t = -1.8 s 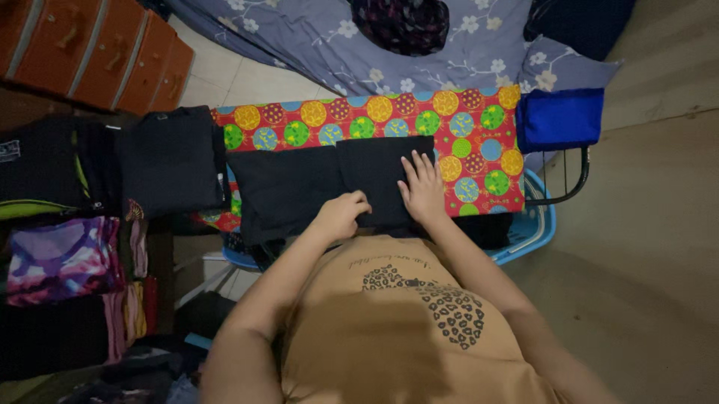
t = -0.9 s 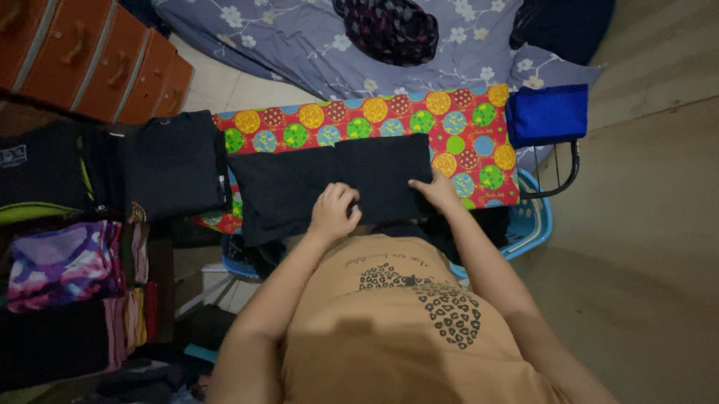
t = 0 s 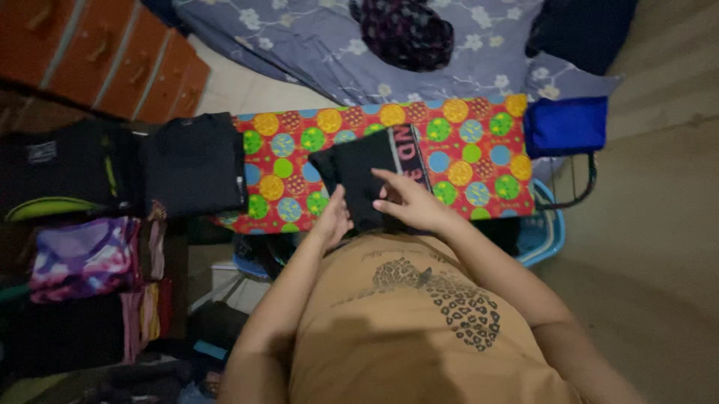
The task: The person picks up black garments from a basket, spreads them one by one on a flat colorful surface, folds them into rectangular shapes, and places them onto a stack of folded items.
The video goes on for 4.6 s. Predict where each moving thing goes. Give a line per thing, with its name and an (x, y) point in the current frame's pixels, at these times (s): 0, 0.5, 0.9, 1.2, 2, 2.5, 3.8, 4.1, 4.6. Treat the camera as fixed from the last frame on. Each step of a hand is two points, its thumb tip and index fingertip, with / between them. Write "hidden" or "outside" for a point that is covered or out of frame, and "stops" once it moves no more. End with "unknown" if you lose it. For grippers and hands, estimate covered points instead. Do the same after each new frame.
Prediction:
black T-shirt with playing-card print: (368, 177) (359, 181) (364, 179) (367, 169) (375, 154) (373, 154) (158, 170) (155, 166) (186, 181)
left hand: (342, 189)/(361, 188) (343, 209)/(326, 190) (338, 217)/(318, 196) (348, 185)/(339, 184) (340, 173)/(335, 173) (347, 177)/(330, 178) (99, 200)/(89, 197) (91, 200)/(86, 194) (245, 226)/(244, 214)
right hand: (381, 207)/(379, 174) (374, 174)/(374, 147) (396, 168)/(401, 152) (383, 169)/(380, 151) (413, 170)/(420, 165) (410, 167)/(423, 161) (177, 192)/(181, 165) (179, 185)/(184, 166) (303, 205)/(299, 196)

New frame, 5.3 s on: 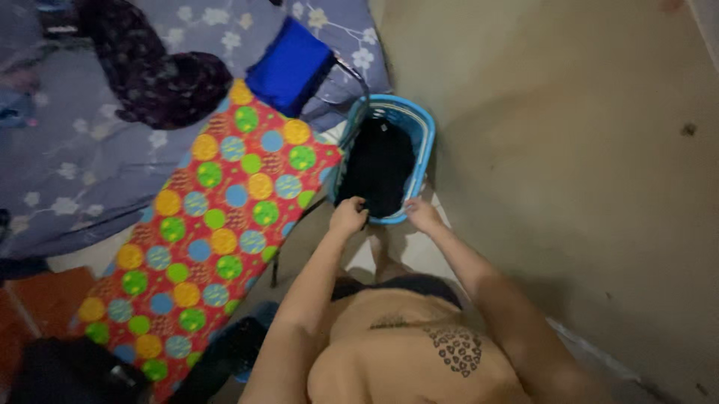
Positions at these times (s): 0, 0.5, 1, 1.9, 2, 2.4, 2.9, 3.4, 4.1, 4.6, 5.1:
black T-shirt with small white logo: (376, 174) (381, 167) (406, 162) (240, 243) (216, 260) (164, 313) (191, 280) (205, 265) (182, 251) (193, 238) (191, 249)
left hand: (367, 212)/(363, 201) (373, 205)/(362, 190) (387, 164)/(378, 161) (79, 301)/(86, 292) (76, 317)/(61, 309) (182, 277)/(130, 266) (183, 308)/(156, 289) (173, 295)/(149, 264) (150, 288)/(125, 268) (147, 281)/(120, 259) (132, 291)/(135, 249)
right hand: (405, 208)/(403, 203) (391, 206)/(391, 182) (428, 156)/(430, 149) (353, 120)/(349, 102) (290, 150)/(280, 129) (168, 298)/(97, 292) (207, 235)/(177, 222) (205, 224)/(186, 219) (176, 245)/(147, 234) (197, 208)/(196, 207) (199, 223)/(183, 207)

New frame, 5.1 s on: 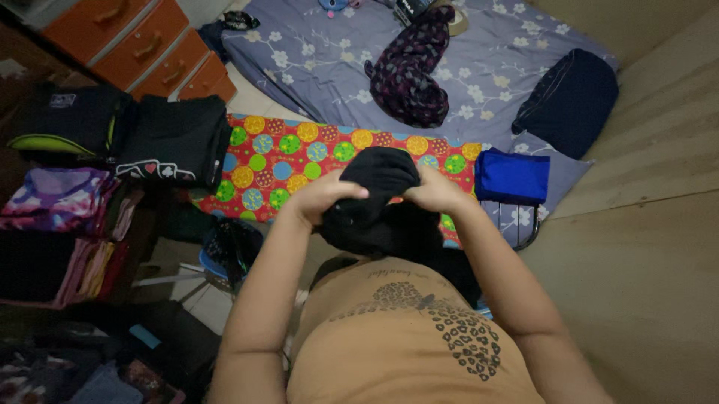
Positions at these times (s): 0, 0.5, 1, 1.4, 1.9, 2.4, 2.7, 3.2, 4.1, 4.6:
black T-shirt with small white logo: (380, 202) (389, 203) (366, 192) (364, 184) (354, 182) (339, 186) (357, 196) (368, 205) (381, 210) (365, 194)
left hand: (362, 195)/(378, 176) (362, 182)/(376, 167) (340, 184)/(372, 165) (316, 179)/(300, 159) (346, 156)/(350, 146) (282, 165)/(286, 153) (327, 196)/(307, 166) (376, 188)/(370, 191) (381, 187)/(397, 186) (333, 165)/(355, 163)
right hand: (397, 195)/(391, 175) (435, 199)/(394, 165) (391, 193)/(385, 170) (437, 148)/(430, 132) (376, 180)/(379, 162) (389, 215)/(392, 203) (397, 201)/(396, 189) (407, 201)/(405, 192) (377, 193)/(377, 194) (392, 183)/(379, 183)

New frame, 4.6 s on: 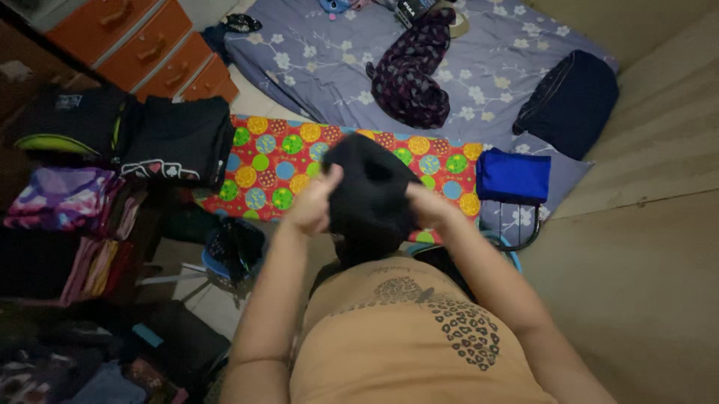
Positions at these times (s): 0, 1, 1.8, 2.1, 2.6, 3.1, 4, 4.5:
black T-shirt with small white logo: (368, 196) (360, 201) (377, 193) (382, 208) (387, 147) (369, 54) (367, 171) (377, 194)
left hand: (337, 167)/(359, 165) (331, 171)/(332, 163) (280, 176)/(279, 192) (344, 222)/(314, 182) (324, 114)/(312, 110) (262, 72)/(256, 68) (289, 219)/(289, 187) (289, 258)/(298, 239)
right hand: (395, 186)/(382, 186) (393, 230)/(394, 206) (475, 179)/(467, 177) (433, 250)/(433, 239) (450, 105)/(451, 98) (468, 58)/(483, 47) (466, 237)/(460, 226) (485, 263)/(477, 248)

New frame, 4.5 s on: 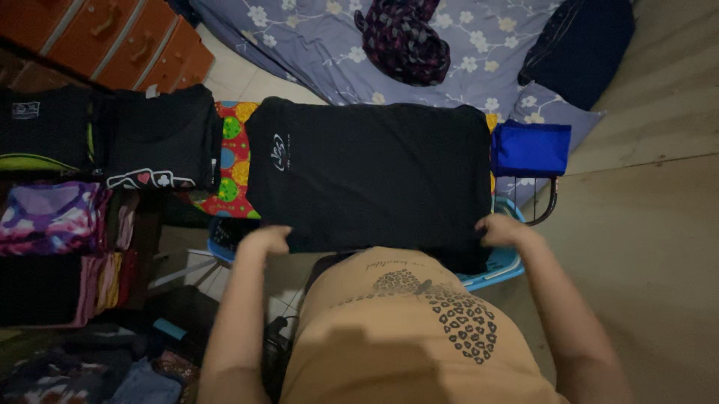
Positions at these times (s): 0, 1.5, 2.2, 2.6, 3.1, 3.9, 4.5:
black T-shirt with small white logo: (371, 177) (368, 57) (362, 139) (359, 138) (360, 89) (359, 146) (353, 151)
left hand: (281, 253)/(289, 230) (197, 38)/(183, 25) (230, 183)/(228, 173) (241, 181)/(232, 175) (183, 75)/(180, 70) (236, 184)/(235, 186) (214, 183)/(214, 187)
right hand: (487, 245)/(478, 229) (544, 37)/(540, 34) (477, 181)/(479, 180) (473, 175)/(474, 181) (533, 81)/(527, 82) (468, 188)/(470, 193) (473, 180)/(471, 178)

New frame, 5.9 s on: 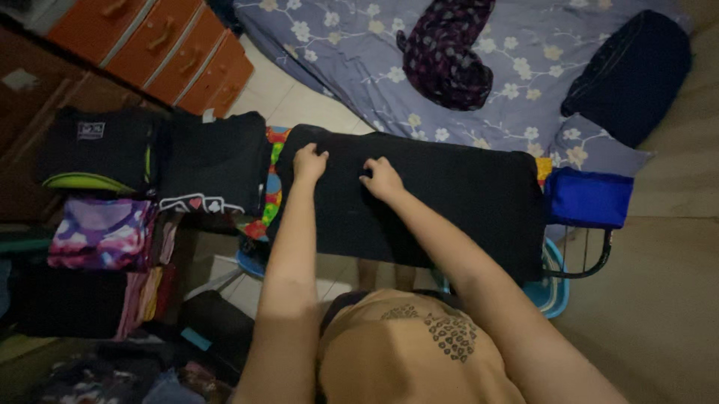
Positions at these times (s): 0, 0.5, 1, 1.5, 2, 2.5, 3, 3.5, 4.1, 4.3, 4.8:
black T-shirt with small white logo: (404, 202) (406, 205) (403, 206) (405, 202) (405, 206) (407, 203) (406, 206) (406, 209) (403, 212) (403, 224) (400, 241)
left hand: (327, 153)/(314, 144) (296, 246)/(299, 241) (344, 223)/(341, 203) (311, 140)/(297, 131) (301, 127)/(294, 132) (301, 126)/(295, 130) (292, 122)/(295, 125) (305, 137)/(295, 146) (288, 128)/(290, 128) (268, 184)/(268, 178) (279, 231)/(281, 226)
right hand: (361, 178)/(367, 167) (368, 231)/(353, 225) (430, 207)/(424, 196) (517, 147)/(528, 147) (505, 155)/(519, 153) (539, 139)/(539, 139) (549, 149)/(546, 137) (537, 140)/(539, 128) (547, 162)/(554, 156) (564, 207)/(568, 200) (533, 247)/(532, 247)

